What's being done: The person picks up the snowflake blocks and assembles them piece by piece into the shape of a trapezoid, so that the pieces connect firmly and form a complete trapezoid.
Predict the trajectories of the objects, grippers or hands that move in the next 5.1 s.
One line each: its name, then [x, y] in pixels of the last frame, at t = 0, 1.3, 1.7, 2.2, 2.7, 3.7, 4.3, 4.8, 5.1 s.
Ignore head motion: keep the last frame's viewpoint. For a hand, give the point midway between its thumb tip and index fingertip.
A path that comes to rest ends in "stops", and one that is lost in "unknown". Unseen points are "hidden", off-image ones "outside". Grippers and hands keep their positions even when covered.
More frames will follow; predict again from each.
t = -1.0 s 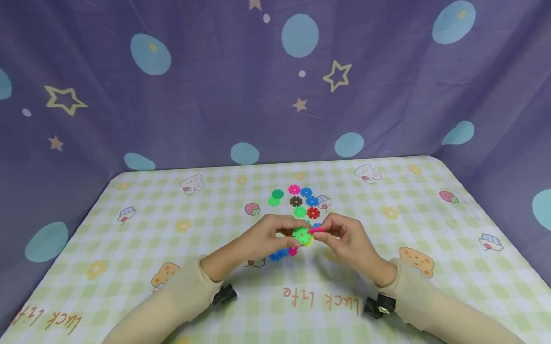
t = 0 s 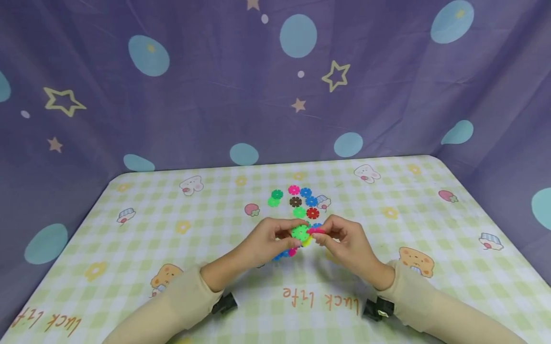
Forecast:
light green snowflake block: [273, 202] [273, 202] [273, 202] [274, 203] [273, 203] [270, 198] [280, 225] [283, 226] [285, 224]
left hand: [300, 233] [266, 200] [265, 201] [268, 202] [268, 202] [265, 196] [273, 224] [277, 225] [281, 223]
right hand: [310, 238] [312, 240] [311, 239] [310, 237] [304, 236] [294, 239] [293, 237] [295, 226] [294, 226]

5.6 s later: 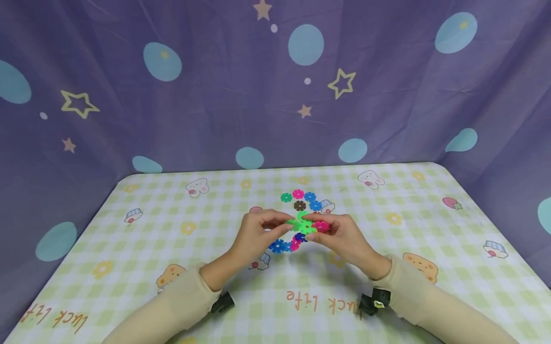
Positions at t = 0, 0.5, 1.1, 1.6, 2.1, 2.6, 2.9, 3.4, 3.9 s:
multicolored snowflake block chain: [294, 245] [294, 245] [295, 253] [298, 254] [299, 252] [300, 252] [301, 251] [303, 251] [306, 250]
light green snowflake block: [294, 225] [298, 226] [300, 231] [300, 234] [302, 236] [304, 234] [306, 233] [308, 230] [310, 229]
teal green snowflake block: [286, 197] [286, 197] [286, 197] [286, 197] [286, 197] [286, 198] [283, 198] [284, 197] [294, 222]
left hand: [288, 224] [290, 227] [290, 225] [270, 199] [279, 196] [282, 199] [281, 199] [282, 197] [289, 222]

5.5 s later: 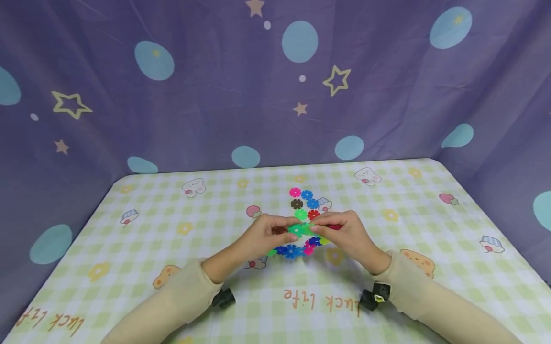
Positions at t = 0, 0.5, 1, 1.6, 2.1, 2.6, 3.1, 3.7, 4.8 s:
multicolored snowflake block chain: [305, 250] [304, 251] [309, 260] [311, 263] [309, 266] [308, 267] [309, 267] [308, 267] [308, 255]
light green snowflake block: [307, 228] [307, 232] [314, 239] [317, 242] [319, 250] [318, 250] [319, 251] [319, 251] [317, 230]
teal green snowflake block: [296, 230] [297, 233] [303, 241] [306, 246] [307, 254] [306, 255] [308, 256] [308, 255] [306, 230]
pink snowflake block: [295, 192] [295, 192] [295, 192] [295, 192] [295, 192] [295, 193] [294, 191] [286, 195] [290, 226]
left hand: [295, 231] [296, 233] [284, 217] [283, 185] [290, 189] [289, 192] [290, 190] [281, 194] [283, 226]
right hand: [303, 227] [302, 231] [310, 237] [309, 242] [304, 249] [304, 255] [304, 258] [303, 259] [301, 236]

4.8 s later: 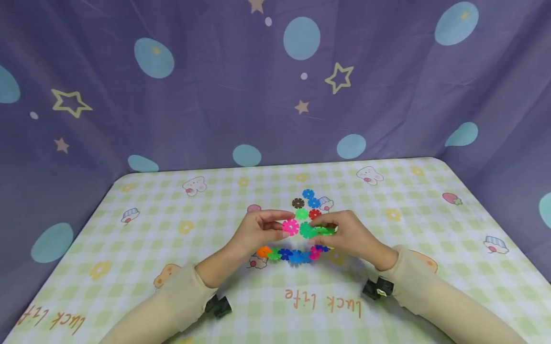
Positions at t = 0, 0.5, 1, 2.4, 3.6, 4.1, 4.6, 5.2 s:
multicolored snowflake block chain: [309, 255] [309, 255] [309, 256] [320, 267] [326, 267] stops
light green snowflake block: [319, 230] [319, 230] [318, 232] [333, 244] hidden hidden hidden hidden
teal green snowflake block: [307, 230] [308, 231] [307, 233] [320, 248] [329, 246] stops
pink snowflake block: [291, 226] [293, 228] [294, 230] [307, 248] [316, 247] stops
left hand: [284, 225] [287, 226] [286, 229] [279, 213] [290, 201] [291, 203] stops
right hand: [302, 236] [302, 236] [301, 236] [312, 250] [321, 246] [316, 254] [314, 252] [313, 248]

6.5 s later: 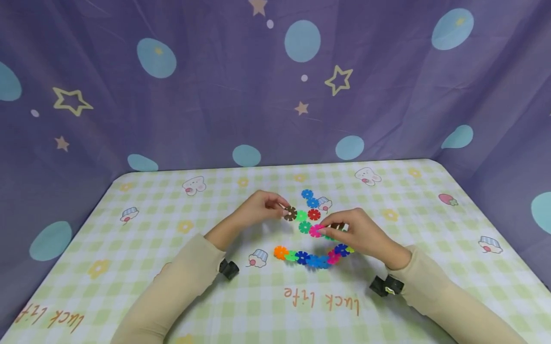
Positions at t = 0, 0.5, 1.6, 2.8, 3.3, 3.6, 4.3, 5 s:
pink snowflake block: [317, 231] [314, 230] [316, 238] [322, 237] [324, 239] [325, 240] [324, 234] [324, 232]
brown snowflake block: [290, 213] [297, 226] [303, 239] [311, 238] [313, 241] [313, 241] [312, 236] [312, 233]
left hand: [282, 211] [287, 222] [295, 239] [289, 230] [288, 209] [293, 213] [294, 215] [288, 214]

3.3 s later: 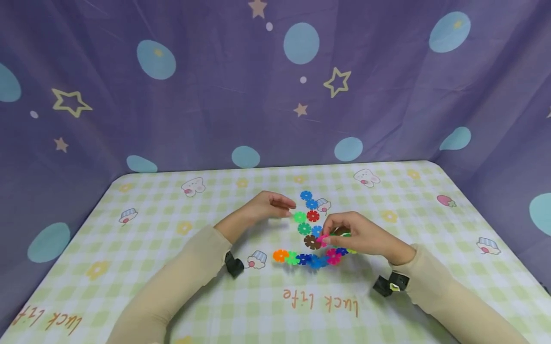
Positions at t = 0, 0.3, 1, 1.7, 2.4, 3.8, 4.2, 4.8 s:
brown snowflake block: [312, 242] [312, 242] [311, 237] [311, 234] [309, 229] [309, 230] [310, 231] [316, 246]
light green snowflake block: [300, 217] [300, 217] [298, 217] [293, 216] [287, 217] [298, 225] [300, 226] [303, 245]
left hand: [287, 211] [292, 214] [293, 217] [287, 215] [279, 215] [290, 227] [292, 228] [290, 219]
right hand: [319, 240] [312, 240] [311, 241] [315, 236] [313, 232] [312, 232] [313, 232] [319, 246]

